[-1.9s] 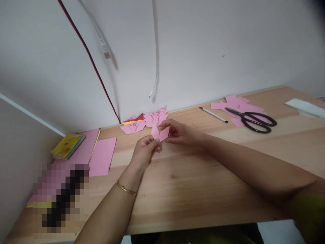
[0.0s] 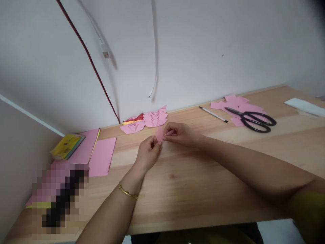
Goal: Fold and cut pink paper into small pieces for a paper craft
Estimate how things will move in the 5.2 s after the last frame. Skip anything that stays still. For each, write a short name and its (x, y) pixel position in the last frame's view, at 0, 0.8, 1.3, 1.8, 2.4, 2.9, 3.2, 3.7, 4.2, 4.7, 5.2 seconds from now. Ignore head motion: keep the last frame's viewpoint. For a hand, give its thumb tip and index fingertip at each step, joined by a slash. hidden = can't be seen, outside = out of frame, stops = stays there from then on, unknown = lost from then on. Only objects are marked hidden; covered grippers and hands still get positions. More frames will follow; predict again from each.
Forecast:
small folded pink paper piece: (160, 136) (164, 134) (164, 133) (166, 139) (166, 143) (165, 139) (166, 145) (167, 145) (168, 144) (167, 140) (165, 137)
right hand: (165, 138)/(168, 137) (164, 141)/(165, 137) (164, 139)/(164, 136) (164, 138)/(163, 136) (164, 142)/(164, 140) (165, 143)/(164, 141) (163, 142)/(162, 142) (164, 141)/(163, 141) (164, 139)/(164, 140) (165, 140)/(162, 134) (165, 142)/(162, 133)

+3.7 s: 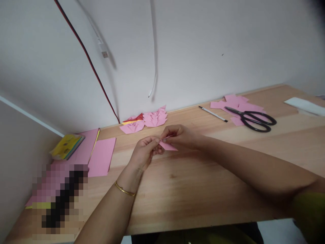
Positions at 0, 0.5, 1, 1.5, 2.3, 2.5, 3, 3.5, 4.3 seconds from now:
small folded pink paper piece: (167, 145) (167, 144) (166, 140) (165, 137) (165, 138) (165, 136) stops
right hand: (164, 141)/(163, 141) (164, 139)/(163, 140) (165, 139)/(162, 134) (165, 141)/(162, 132) (164, 141)/(170, 144) (164, 140)/(170, 143) (165, 140)/(168, 142) (165, 141)/(166, 142) (165, 142)/(166, 144)

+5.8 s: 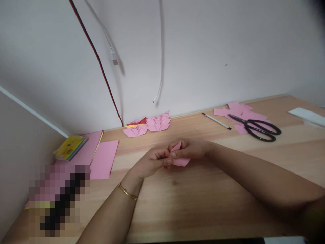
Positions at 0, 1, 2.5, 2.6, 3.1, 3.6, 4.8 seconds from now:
small folded pink paper piece: (178, 155) (172, 147) (166, 139) stops
left hand: (173, 162)/(169, 163) (170, 151)/(167, 155) (165, 146)/(165, 151) (165, 145)/(165, 151) (165, 145)/(165, 150) (161, 145)/(160, 150) (165, 144)/(163, 145)
right hand: (174, 158)/(173, 163) (169, 148)/(168, 156) (166, 143)/(168, 145) (166, 143)/(169, 145) (168, 141)/(176, 142) (168, 144)/(173, 146) (167, 140)/(166, 143)

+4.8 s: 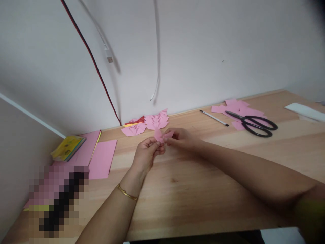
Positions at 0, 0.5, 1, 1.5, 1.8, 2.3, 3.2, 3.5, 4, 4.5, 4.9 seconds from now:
left hand: (163, 143)/(161, 143) (165, 145)/(164, 144) (162, 143)/(160, 136) (162, 142)/(160, 141) (163, 142)/(162, 142) (164, 143)/(163, 144) (167, 144)/(165, 149) (166, 145)/(163, 152) (166, 149)/(163, 155) (164, 145)/(161, 151) (165, 146)/(164, 148)
right hand: (165, 139)/(164, 141) (165, 143)/(165, 143) (167, 138)/(164, 130) (164, 142)/(163, 142) (164, 142)/(164, 143) (164, 143)/(163, 145) (165, 144)/(165, 144) (164, 145)/(165, 144) (163, 148)/(166, 146) (165, 143)/(165, 142) (165, 141)/(168, 146)

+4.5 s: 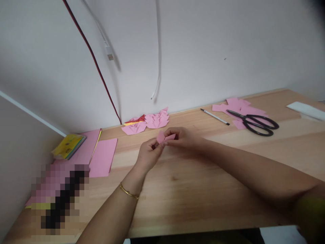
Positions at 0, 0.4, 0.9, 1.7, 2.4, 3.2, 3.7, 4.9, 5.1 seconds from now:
right hand: (165, 141)/(166, 140) (165, 140)/(169, 144) (168, 145)/(164, 139) (166, 141)/(166, 142) (166, 141)/(166, 139) (167, 129)/(166, 133) (165, 140)/(166, 144) (165, 141)/(168, 144) (165, 142)/(165, 143)

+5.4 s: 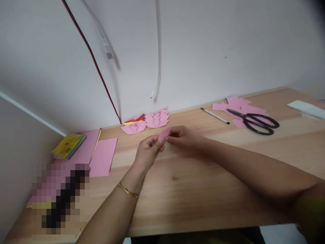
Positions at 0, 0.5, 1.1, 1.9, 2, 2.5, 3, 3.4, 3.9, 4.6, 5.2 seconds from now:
right hand: (165, 139)/(164, 141) (165, 139)/(165, 141) (167, 141)/(167, 141) (167, 142)/(166, 140) (167, 142)/(167, 141) (166, 143)/(164, 140) (166, 140)/(166, 141) (167, 130)/(167, 142) (165, 140)/(167, 143) (165, 137)/(167, 140) (165, 141)/(167, 143)

